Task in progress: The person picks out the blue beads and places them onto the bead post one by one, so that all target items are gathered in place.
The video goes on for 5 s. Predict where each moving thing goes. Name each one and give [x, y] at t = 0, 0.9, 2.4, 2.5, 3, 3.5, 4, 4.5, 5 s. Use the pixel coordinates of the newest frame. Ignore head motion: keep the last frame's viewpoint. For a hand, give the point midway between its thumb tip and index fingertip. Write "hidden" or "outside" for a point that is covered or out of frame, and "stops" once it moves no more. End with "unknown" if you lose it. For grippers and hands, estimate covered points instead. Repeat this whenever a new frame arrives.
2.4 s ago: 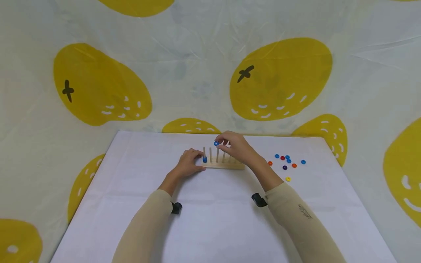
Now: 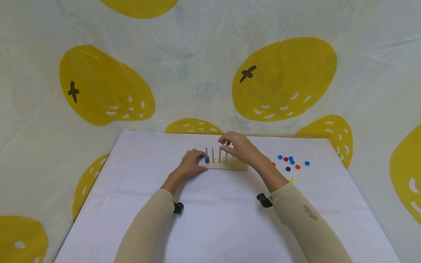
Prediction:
blue ring bead: [280, 157] hidden [280, 156] [280, 156] [280, 156] [279, 151] [265, 147] [247, 143] [225, 142]
right hand: [224, 146] [269, 147] [284, 158] [284, 158] [284, 157] [284, 153] [269, 148] [251, 145] [227, 144]

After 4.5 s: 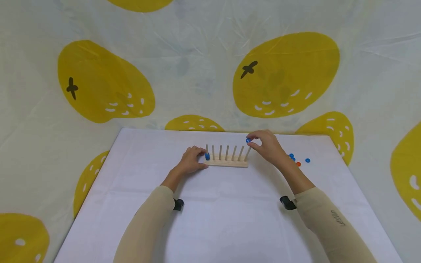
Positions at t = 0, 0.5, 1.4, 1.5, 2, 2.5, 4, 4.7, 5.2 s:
blue ring bead: [248, 140] [225, 139] [207, 144] [207, 144] [207, 145] [207, 146] [207, 153] stops
right hand: [252, 142] [228, 141] [209, 145] [209, 146] [210, 147] [211, 146] [274, 143] [297, 154] [298, 160]

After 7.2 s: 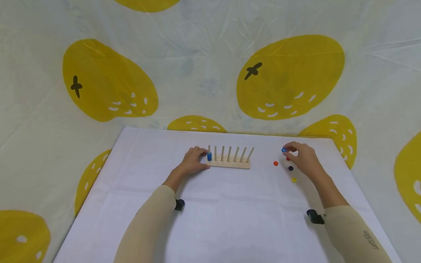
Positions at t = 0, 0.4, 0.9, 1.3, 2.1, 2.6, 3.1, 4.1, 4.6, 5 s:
blue ring bead: [284, 150] [271, 145] [249, 141] [234, 142] [210, 143] [209, 144] [209, 145] [209, 153] stops
right hand: [289, 152] [275, 148] [253, 143] [238, 143] [214, 145] [212, 147] [212, 148] [213, 147] [221, 145] [236, 147]

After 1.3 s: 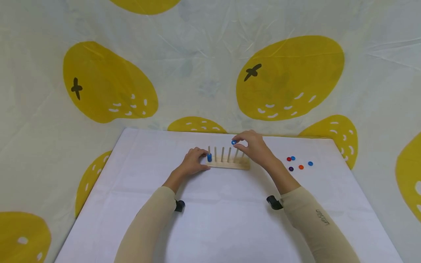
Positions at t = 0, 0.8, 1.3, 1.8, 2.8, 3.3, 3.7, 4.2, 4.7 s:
blue ring bead: [234, 142] [210, 144] [209, 145] [209, 146] [209, 154] stops
right hand: [238, 144] [214, 146] [212, 148] [212, 149] [213, 148] [220, 146] [236, 148] [261, 153] [285, 155]

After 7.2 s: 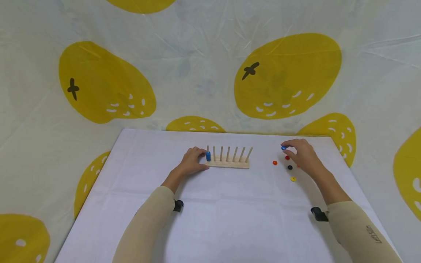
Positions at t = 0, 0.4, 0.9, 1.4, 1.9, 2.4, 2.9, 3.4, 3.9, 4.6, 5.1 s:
blue ring bead: [284, 148] [272, 144] [253, 139] [234, 139] [217, 140] [208, 143] [208, 146] [209, 146] [208, 152] stops
right hand: [288, 150] [277, 146] [256, 141] [237, 141] [220, 142] [212, 145] [211, 148] [212, 148] [214, 147] [237, 142] [271, 142]

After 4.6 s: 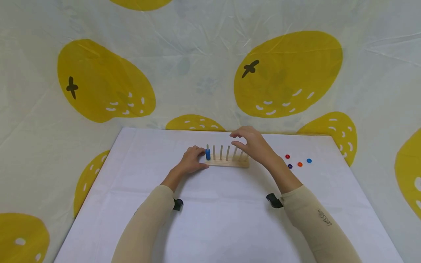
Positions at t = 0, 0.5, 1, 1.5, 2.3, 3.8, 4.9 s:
blue ring bead: [309, 161] [309, 161] hidden hidden [309, 160] [293, 148] [235, 137]
right hand: [236, 140] [271, 141] [299, 148] [313, 156] [315, 162] [297, 150] [238, 139]

